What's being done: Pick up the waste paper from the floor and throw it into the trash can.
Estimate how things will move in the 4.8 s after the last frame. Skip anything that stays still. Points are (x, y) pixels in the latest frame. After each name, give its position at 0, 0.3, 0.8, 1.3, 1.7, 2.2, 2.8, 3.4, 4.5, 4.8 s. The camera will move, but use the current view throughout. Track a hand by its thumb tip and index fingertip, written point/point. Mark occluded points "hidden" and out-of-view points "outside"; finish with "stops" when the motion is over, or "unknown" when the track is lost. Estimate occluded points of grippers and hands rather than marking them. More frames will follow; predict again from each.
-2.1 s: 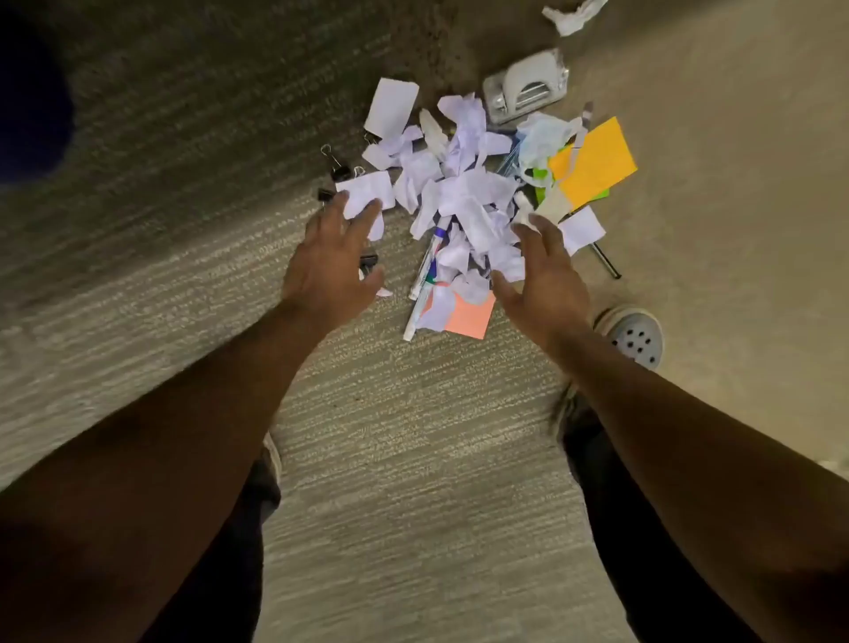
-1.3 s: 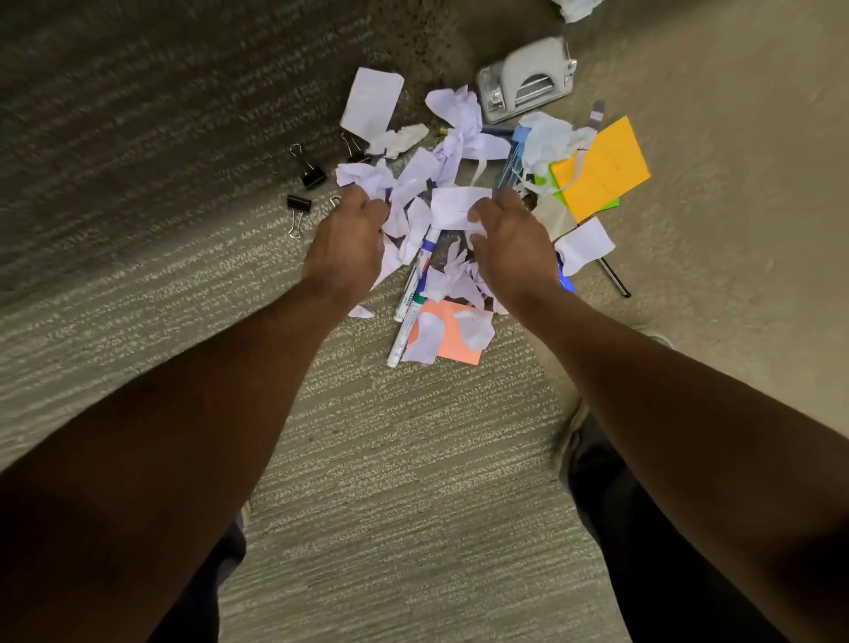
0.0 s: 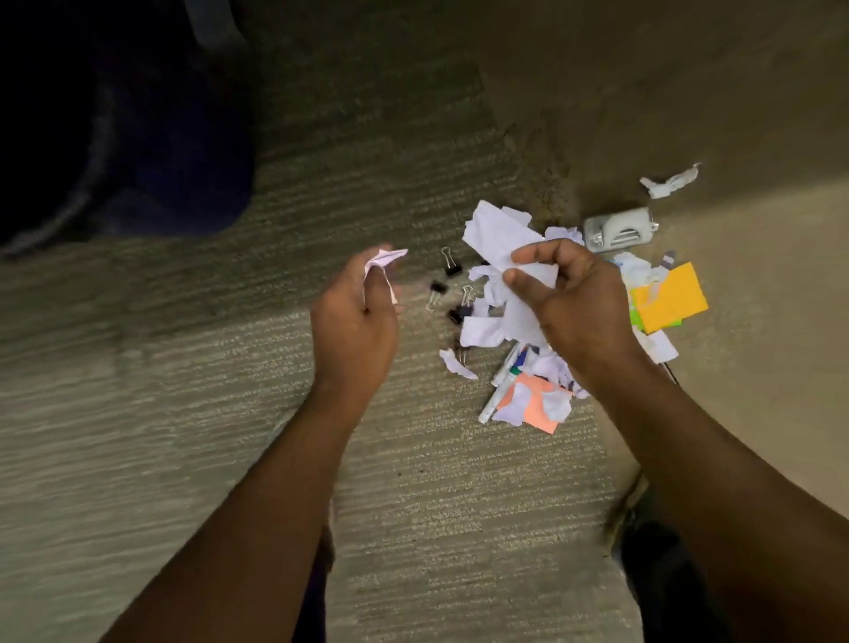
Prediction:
torn white paper scrap: (383, 262) outside hidden hidden hidden hidden hidden hidden hidden hidden
large torn white paper: (511, 259) (154, 55) outside outside hidden hidden hidden hidden hidden hidden
torn white paper scrap: (483, 331) (483, 331) (483, 331) (483, 331) (483, 331) (481, 327) (462, 339) (366, 309) hidden hidden
bunch of crumpled paper strips: (550, 367) (550, 367) (550, 367) (550, 367) (550, 367) (553, 354) (576, 372) (523, 313) outside outside
left hand: (373, 268)/(392, 244) outside outside (177, 298)/(203, 281) (454, 388)/(450, 346) (459, 357)/(474, 330) (442, 368)/(443, 352) (369, 333)/(368, 321) outside outside
right hand: (506, 267)/(514, 255) (176, 88)/(170, 47) outside (333, 259)/(332, 271) (596, 381)/(606, 369) (556, 386)/(552, 354) (595, 384)/(586, 360) (523, 324)/(530, 301) outside (35, 151)/(63, 128)

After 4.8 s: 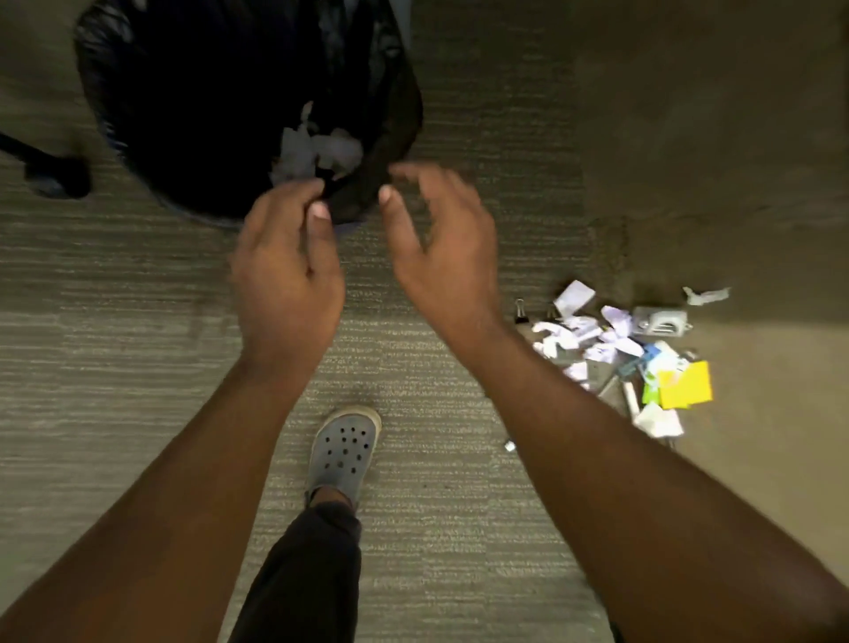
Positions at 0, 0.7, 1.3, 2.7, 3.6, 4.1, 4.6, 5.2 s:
crumpled white paper scrap: (547, 345) (547, 345) (549, 360) (510, 411) (446, 356) (232, 72) hidden hidden
curved white paper scrap: (545, 441) (545, 441) (548, 445) (557, 443) (500, 363) (263, 98) hidden hidden
left hand: (308, 204)/(314, 188) (519, 438)/(530, 404) (541, 386)/(544, 371) (499, 415)/(506, 395) (445, 350)/(460, 326) (230, 87)/(208, 44) (294, 173)/(290, 134) (501, 418)/(504, 396)
right hand: (391, 187)/(395, 171) (567, 473)/(592, 445) (565, 441)/(558, 418) (566, 456)/(565, 423) (519, 364)/(511, 355) (253, 81)/(272, 78) (311, 156)/(313, 126) (561, 418)/(564, 408)

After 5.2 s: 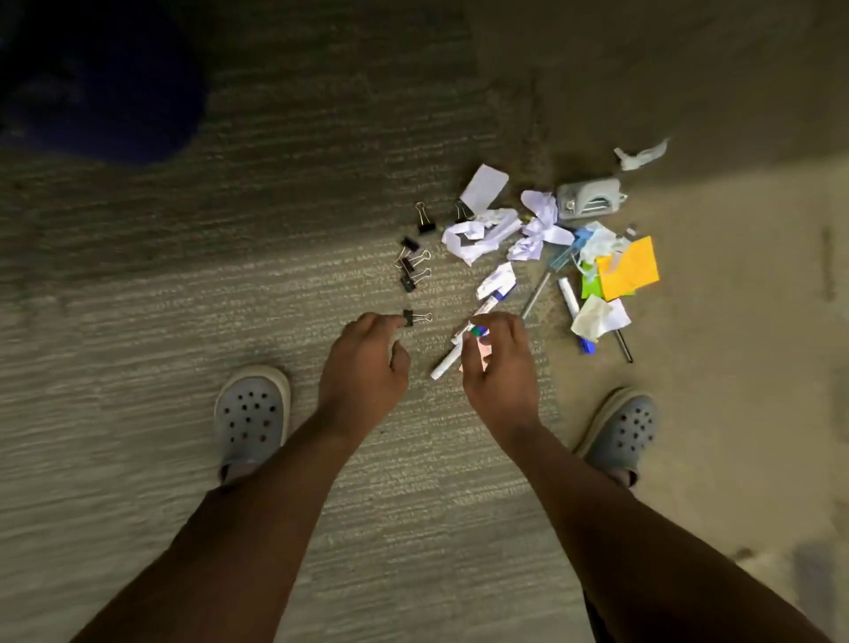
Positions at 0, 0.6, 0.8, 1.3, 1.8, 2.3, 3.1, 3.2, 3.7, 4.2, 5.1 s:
bent white paper strip: (462, 239) (471, 226) (472, 238) (415, 258) outside hidden hidden hidden hidden hidden hidden
small folded white paper: (496, 280) (483, 284) (481, 288) (501, 272) outside hidden hidden hidden hidden hidden hidden
small white paper scrap: (496, 340) (496, 340) (496, 340) (496, 340) (496, 340) (496, 340) (496, 340) (496, 340) (496, 340) (503, 349) (516, 268)
beige and white paper scraps: (598, 317) (598, 317) (598, 317) (598, 317) (598, 317) (598, 317) (598, 317) (598, 317) (598, 317) (598, 317) (576, 284)
left hand: (397, 349)/(399, 322) (479, 264)/(477, 233) (466, 263)/(467, 243) (413, 271)/(406, 275) outside outside (381, 283)/(386, 273) (414, 307)/(419, 298) (513, 305)/(518, 280) (490, 352)/(503, 326) (507, 269)/(508, 255)
right hand: (469, 335)/(473, 322) (482, 291)/(493, 260) (492, 292)/(490, 275) (500, 271)/(505, 260) outside outside (454, 295)/(458, 279) (489, 322)/(493, 310) (580, 321)/(632, 313) (591, 324)/(614, 312) (579, 291)/(578, 290)

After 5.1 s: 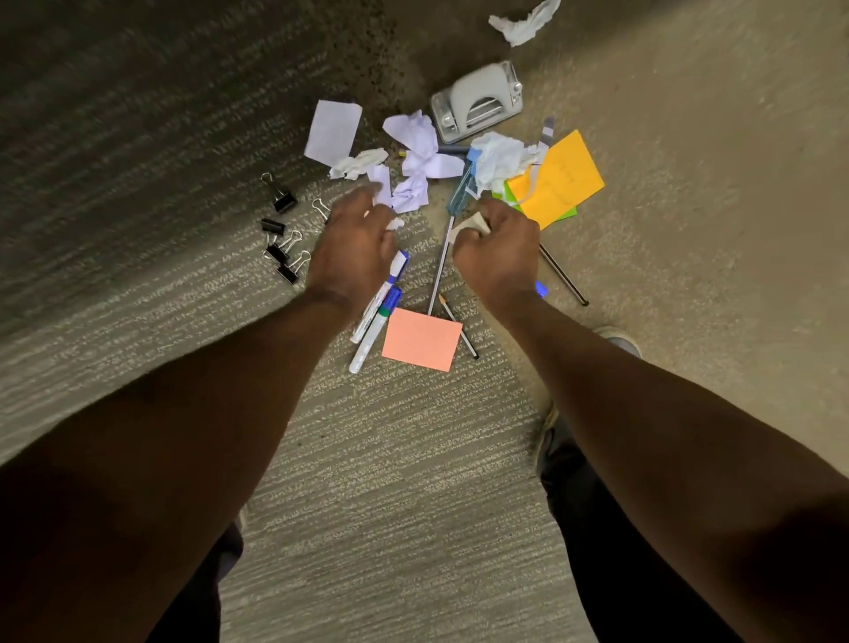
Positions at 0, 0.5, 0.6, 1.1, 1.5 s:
small white paper scrap: (395, 224) (384, 215) (376, 219) (288, 299) outside
folded white paper strip: (381, 183) (388, 194) (378, 196) (286, 273) outside
beige and white paper scraps: (470, 227) (410, 260) (397, 267) (330, 304) outside
crumpled white paper scrap: (410, 194) (417, 194) (421, 204) (338, 244) outside
left hand: (383, 229)/(384, 211) (371, 214)/(375, 194) (364, 220)/(368, 202) (278, 304)/(282, 287) outside
right hand: (475, 234)/(475, 234) (416, 216)/(405, 170) (420, 221)/(412, 191) (329, 242)/(346, 246) outside

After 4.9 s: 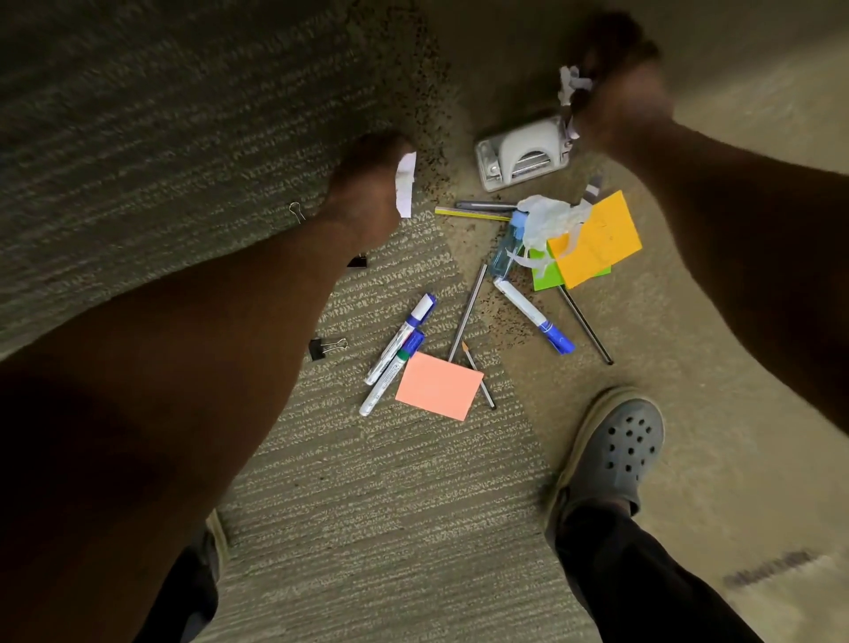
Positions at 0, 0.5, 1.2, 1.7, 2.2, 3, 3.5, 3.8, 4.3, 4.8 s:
rectangular white paper piece: (405, 184) (405, 185) (349, 282) hidden hidden hidden hidden hidden hidden hidden
twisted white tissue scrap: (573, 85) (573, 86) (584, 195) hidden hidden hidden hidden hidden hidden hidden
crumpled bluish-white tissue: (545, 220) (545, 220) (545, 220) (530, 229) (523, 242) hidden hidden hidden hidden hidden
left hand: (385, 194)/(400, 162) (385, 212)/(402, 145) (326, 274)/(347, 271) (304, 314)/(304, 352) (297, 326)/(303, 368) unknown
right hand: (577, 82)/(594, 46) (582, 80)/(588, 50) (587, 203)/(568, 208) (502, 261)/(538, 213) (521, 234)/(527, 249) unknown

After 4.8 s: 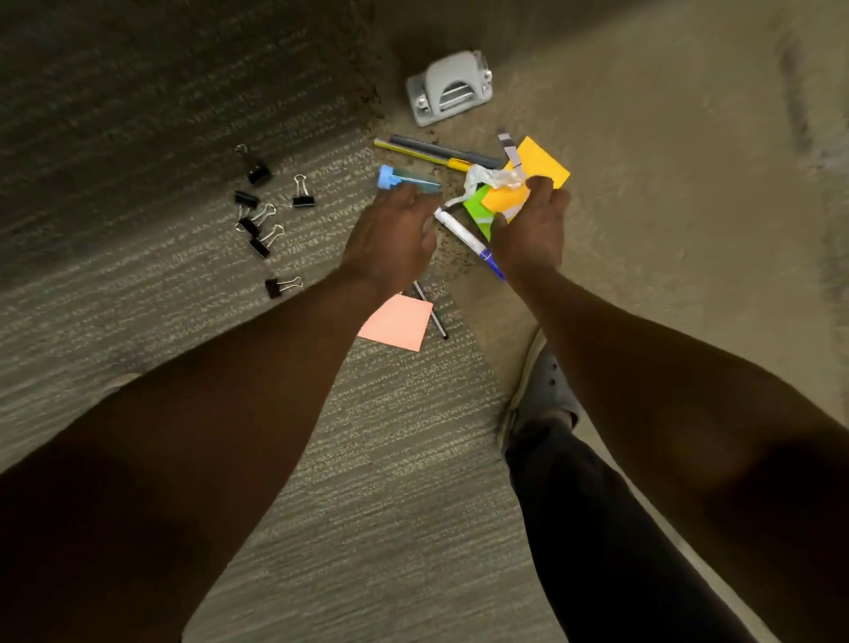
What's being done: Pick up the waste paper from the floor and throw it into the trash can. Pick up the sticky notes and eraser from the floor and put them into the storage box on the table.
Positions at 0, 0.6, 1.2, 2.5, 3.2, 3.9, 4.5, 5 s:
thin white tissue strip: (486, 179) (469, 205) (317, 242) outside hidden hidden hidden hidden
thin white paper strip: (512, 162) (519, 185) (397, 275) hidden hidden hidden hidden hidden
left hand: (426, 230)/(434, 199) (446, 186)/(458, 186) (325, 258)/(315, 259) outside outside outside (299, 366)/(305, 369) (377, 335)/(377, 298)
right hand: (500, 219)/(527, 185) (537, 201)/(524, 195) (414, 289)/(414, 295) outside outside outside (445, 340)/(447, 346) (441, 324)/(446, 323)

